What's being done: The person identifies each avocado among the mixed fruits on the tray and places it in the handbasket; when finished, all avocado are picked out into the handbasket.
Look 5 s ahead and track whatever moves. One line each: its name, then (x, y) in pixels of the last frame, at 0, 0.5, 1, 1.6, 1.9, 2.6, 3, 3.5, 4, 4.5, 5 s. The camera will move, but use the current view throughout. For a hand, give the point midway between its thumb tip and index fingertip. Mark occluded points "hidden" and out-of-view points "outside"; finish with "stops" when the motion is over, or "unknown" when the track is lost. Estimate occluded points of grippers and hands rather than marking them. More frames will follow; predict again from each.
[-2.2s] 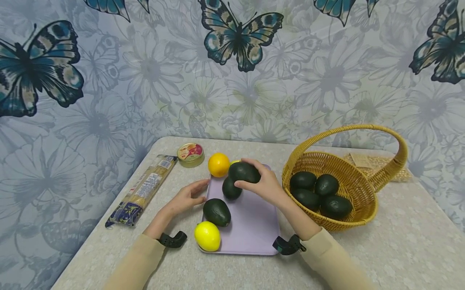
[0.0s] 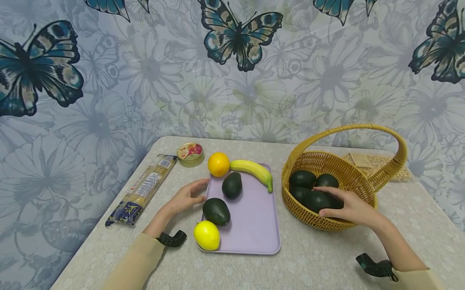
dark green avocado: (232, 186) (232, 186) (232, 186) (232, 186) (232, 186) (232, 186) (229, 187) (230, 190) (235, 188) (261, 180) (307, 186)
right hand: (311, 200) (309, 200) (309, 198) (282, 178) (243, 170) (226, 177) (223, 178) (222, 184) (225, 187) (249, 179) (292, 183)

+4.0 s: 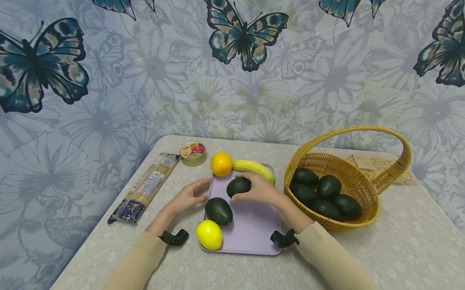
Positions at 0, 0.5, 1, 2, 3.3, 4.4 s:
dark green avocado: (240, 188) (268, 179) (311, 186) (310, 191) stops
right hand: (228, 187) (253, 179) (296, 183) (298, 188) (242, 184) (213, 206)

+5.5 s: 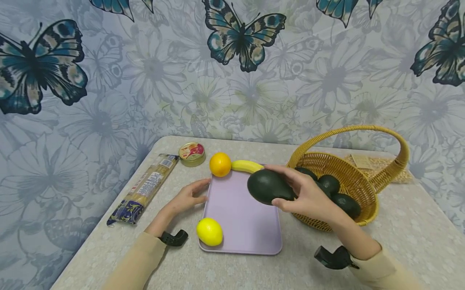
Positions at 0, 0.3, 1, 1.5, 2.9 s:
dark green avocado: (270, 188) (320, 179) (351, 181) (353, 183) (345, 186)
right hand: (263, 184) (313, 175) (345, 177) (346, 180) (335, 182)

